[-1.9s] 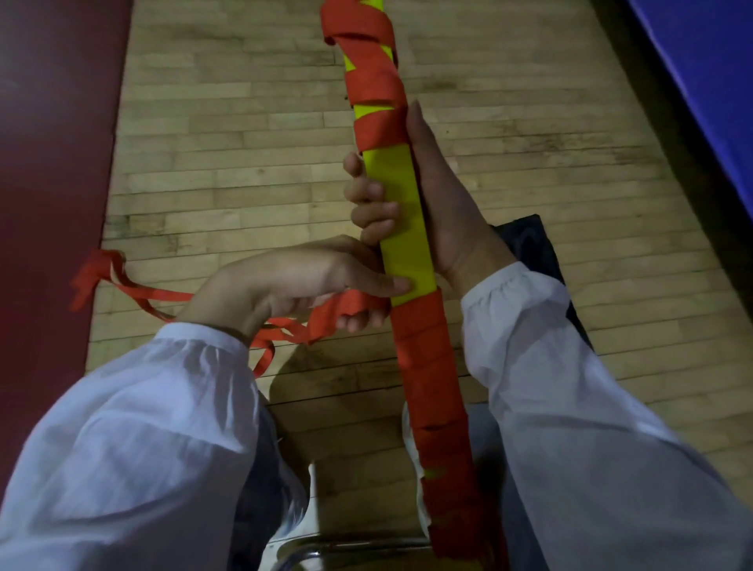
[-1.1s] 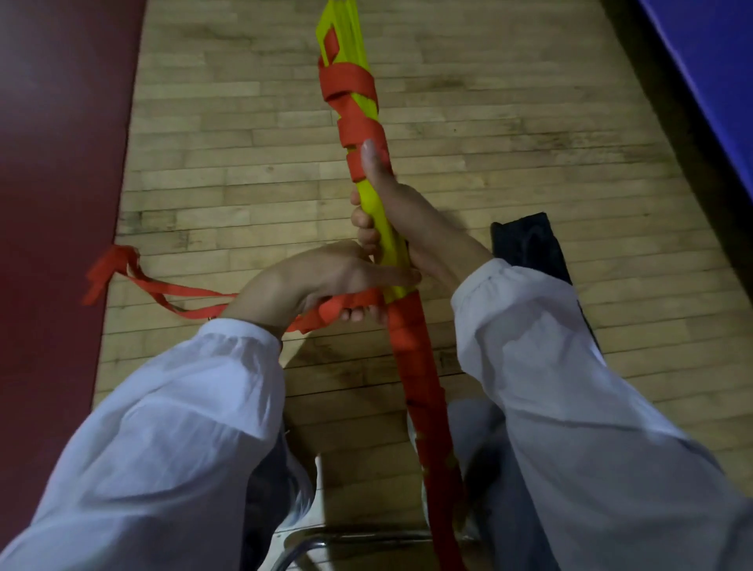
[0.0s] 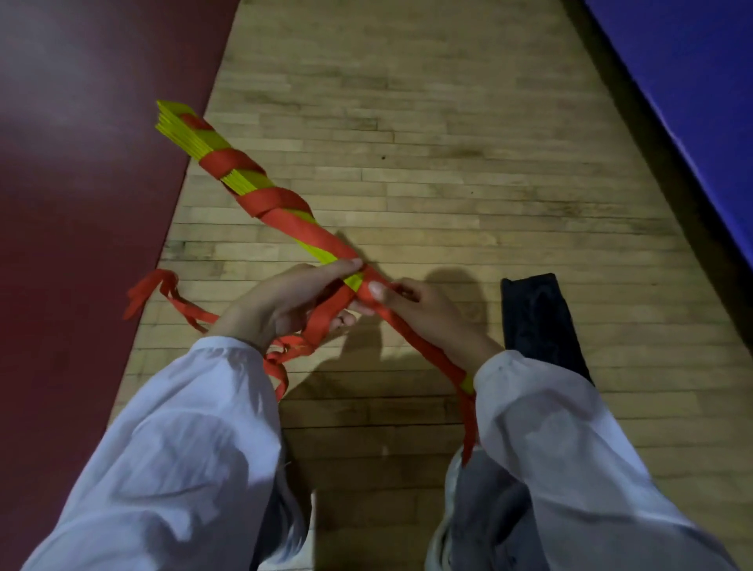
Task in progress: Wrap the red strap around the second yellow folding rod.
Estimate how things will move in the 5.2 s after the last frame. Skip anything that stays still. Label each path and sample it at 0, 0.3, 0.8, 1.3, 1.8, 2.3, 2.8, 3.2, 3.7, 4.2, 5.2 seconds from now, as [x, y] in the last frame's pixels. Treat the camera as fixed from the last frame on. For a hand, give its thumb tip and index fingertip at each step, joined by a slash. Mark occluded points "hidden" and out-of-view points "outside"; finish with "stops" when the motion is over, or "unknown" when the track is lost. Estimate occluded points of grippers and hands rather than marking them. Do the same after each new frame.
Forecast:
yellow folding rod bundle: [344, 266] [347, 261] [359, 274] [356, 266] [350, 264] [359, 266] [352, 266] [358, 257] [358, 268] [365, 270] [361, 275]
left hand: [367, 261]/[375, 294] [372, 271]/[376, 286] [379, 291]/[388, 297] [375, 272]/[385, 288] [373, 247]/[378, 282] [378, 251]/[381, 283] [373, 249]/[382, 294] [368, 249]/[381, 282] [372, 273]/[375, 303] [369, 286]/[381, 306] [373, 251]/[379, 291]
right hand: [372, 282]/[370, 294] [375, 285]/[382, 281] [384, 309]/[382, 326] [380, 305]/[381, 322] [370, 297]/[394, 313] [388, 271]/[377, 316] [389, 274]/[386, 301] [382, 273]/[397, 284] [390, 275]/[394, 289] [389, 282]/[395, 276] [396, 258]/[396, 279]

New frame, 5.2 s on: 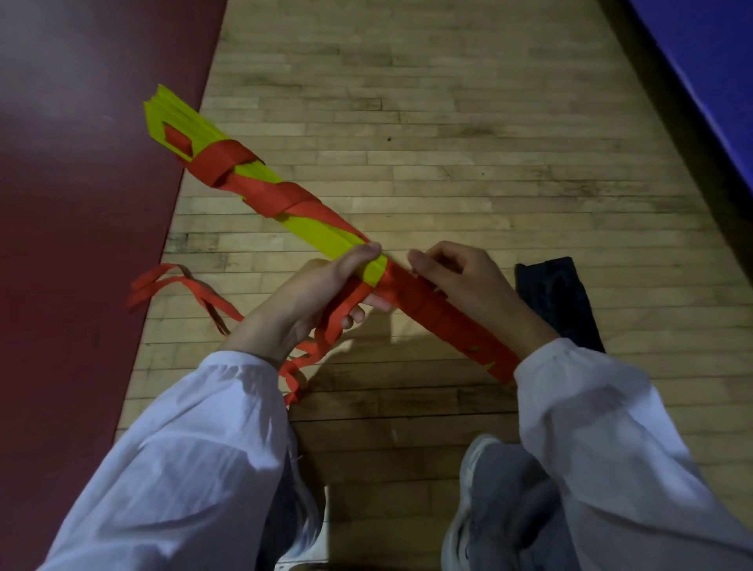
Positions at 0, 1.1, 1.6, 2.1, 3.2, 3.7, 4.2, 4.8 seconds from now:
yellow folding rod bundle: [371, 266] [372, 258] [381, 269] [388, 266] [381, 270] [392, 267] [386, 273] [398, 279]
left hand: [383, 241]/[391, 283] [385, 245]/[391, 269] [383, 259]/[395, 284] [391, 258]/[402, 290] [388, 239]/[398, 285] [384, 241]/[397, 296] [384, 256]/[391, 285] [389, 267]/[398, 301]
right hand: [409, 248]/[409, 270] [386, 275]/[404, 257] [405, 258]/[404, 283] [406, 258]/[403, 266] [405, 267]/[394, 310] [402, 261]/[406, 285] [408, 256]/[406, 286] [398, 283]/[405, 273]

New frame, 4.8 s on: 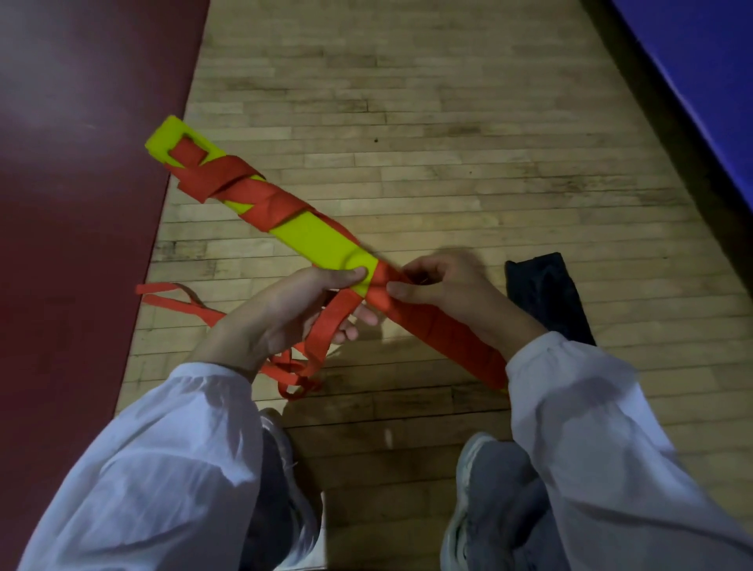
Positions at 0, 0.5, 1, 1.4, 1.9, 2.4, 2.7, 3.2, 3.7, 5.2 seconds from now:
yellow folding rod bundle: [382, 283] [383, 285] [388, 288] [393, 280] [383, 281] [389, 290] [396, 284] [397, 282] [396, 292] [396, 279]
left hand: [372, 271]/[383, 304] [368, 250]/[383, 295] [380, 252]/[389, 291] [377, 244]/[392, 287] [363, 242]/[380, 288] [369, 259]/[383, 294] [372, 256]/[387, 292] [367, 245]/[384, 291] [372, 245]/[382, 280] [362, 255]/[381, 281]
right hand: [382, 286]/[389, 276] [377, 294]/[394, 278] [400, 268]/[389, 306] [400, 257]/[394, 295] [378, 269]/[391, 281] [390, 274]/[386, 288] [388, 269]/[388, 275] [381, 281]/[397, 270] [400, 256]/[394, 280] [386, 258]/[391, 267]

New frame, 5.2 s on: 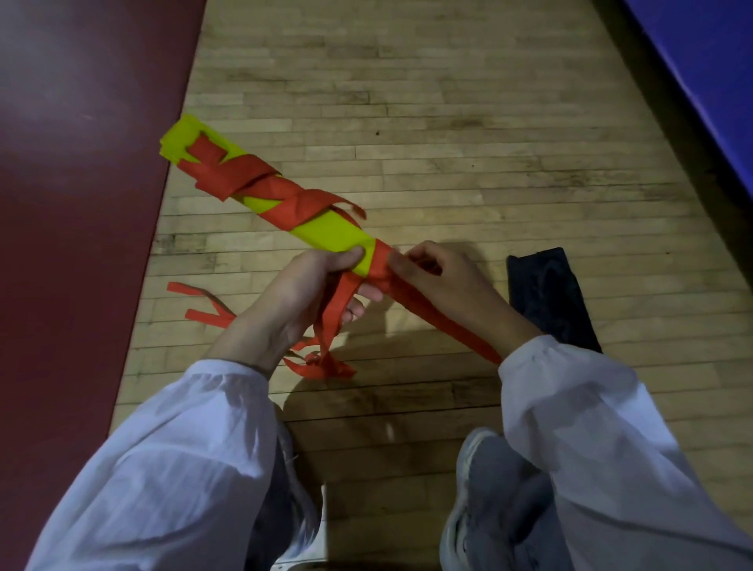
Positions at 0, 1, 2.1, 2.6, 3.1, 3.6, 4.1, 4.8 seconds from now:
yellow folding rod bundle: [398, 273] [402, 280] [406, 276] [407, 281] [414, 286] [412, 282] [411, 279] [416, 283]
left hand: [364, 248]/[383, 275] [372, 229]/[393, 285] [383, 245]/[394, 277] [366, 243]/[381, 273] [378, 252]/[397, 288] [371, 232]/[397, 286] [372, 230]/[378, 282] [369, 234]/[378, 291]
right hand: [388, 252]/[393, 260] [382, 281]/[403, 263] [388, 255]/[390, 277] [376, 278]/[387, 262] [388, 266]/[389, 261] [379, 272]/[392, 254] [376, 279]/[391, 258] [393, 257]/[397, 288]

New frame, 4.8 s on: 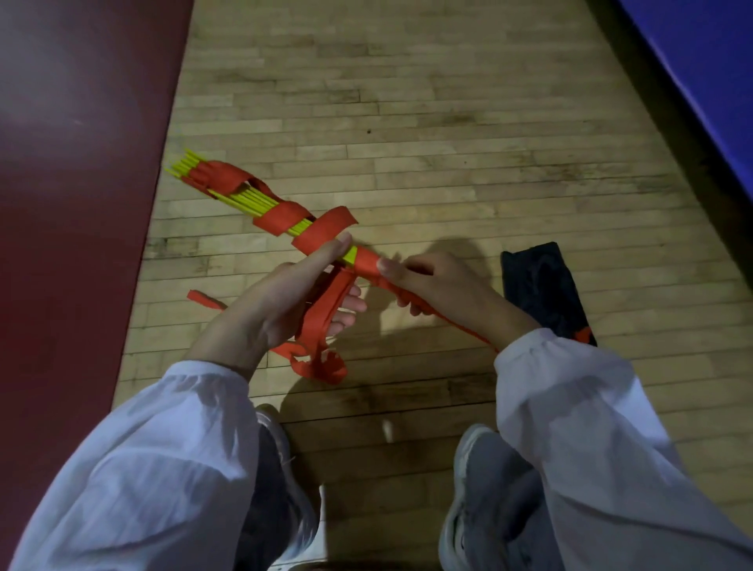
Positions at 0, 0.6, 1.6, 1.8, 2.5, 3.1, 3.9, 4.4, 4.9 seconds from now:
yellow folding rod bundle: [402, 283] [405, 281] [420, 284] [417, 290] [417, 284] [412, 288] [417, 289] [412, 279] [411, 280]
red strap: [318, 316] [317, 311] [341, 312] [335, 312] [333, 310] [328, 315] [326, 312] stops
left hand: [354, 234]/[365, 291] [350, 246]/[360, 274] [351, 252]/[379, 274] [347, 239]/[353, 260] [331, 268]/[364, 277] [355, 227]/[368, 277] [355, 226]/[367, 261] [356, 239]/[376, 268] [343, 240]/[365, 265]
right hand: [379, 257]/[385, 288] [367, 285]/[381, 269] [381, 261]/[381, 248] [381, 270]/[382, 249] [383, 259]/[382, 247] [371, 280]/[391, 266] [394, 245]/[392, 296] [379, 258]/[394, 271] [367, 282]/[384, 280]

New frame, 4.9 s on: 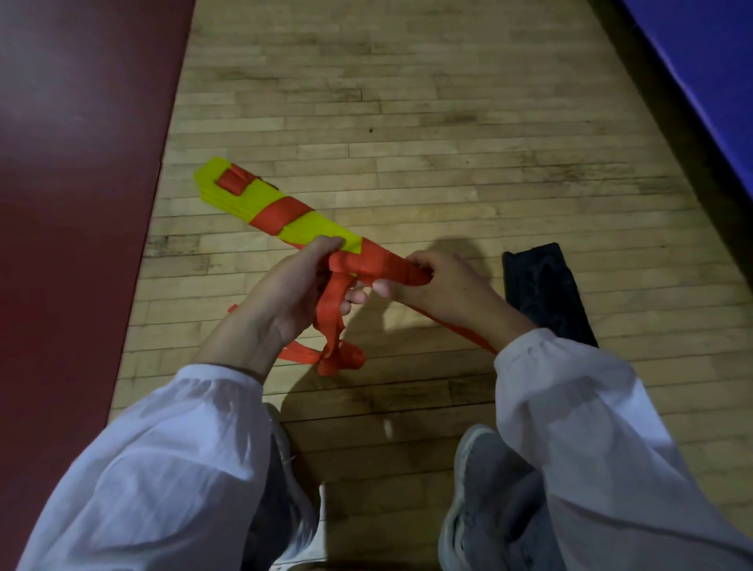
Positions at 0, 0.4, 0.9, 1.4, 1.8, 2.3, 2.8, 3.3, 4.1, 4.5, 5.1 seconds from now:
yellow folding rod bundle: [414, 280] [420, 291] [421, 283] [419, 293] [426, 300] [423, 287] [424, 293] [429, 309] [430, 302] [429, 304] [430, 293]
red strap: [329, 308] [335, 311] [339, 315] stops
left hand: [346, 239]/[368, 265] [358, 244]/[379, 271] [359, 246]/[386, 282] [363, 241]/[386, 279] [374, 239]/[390, 275] [367, 234]/[383, 285] [360, 247]/[381, 270] [371, 253]/[394, 280] [376, 231]/[392, 280] [371, 242]/[387, 281] [370, 235]/[387, 279]
right hand: [371, 281]/[387, 279] [388, 258]/[397, 279] [381, 269]/[402, 270] [376, 285]/[401, 280] [394, 259]/[392, 304] [384, 255]/[398, 278] [373, 283]/[391, 282] [384, 276]/[386, 287] [373, 295]/[402, 281] [368, 299]/[392, 301] [385, 252]/[392, 285]

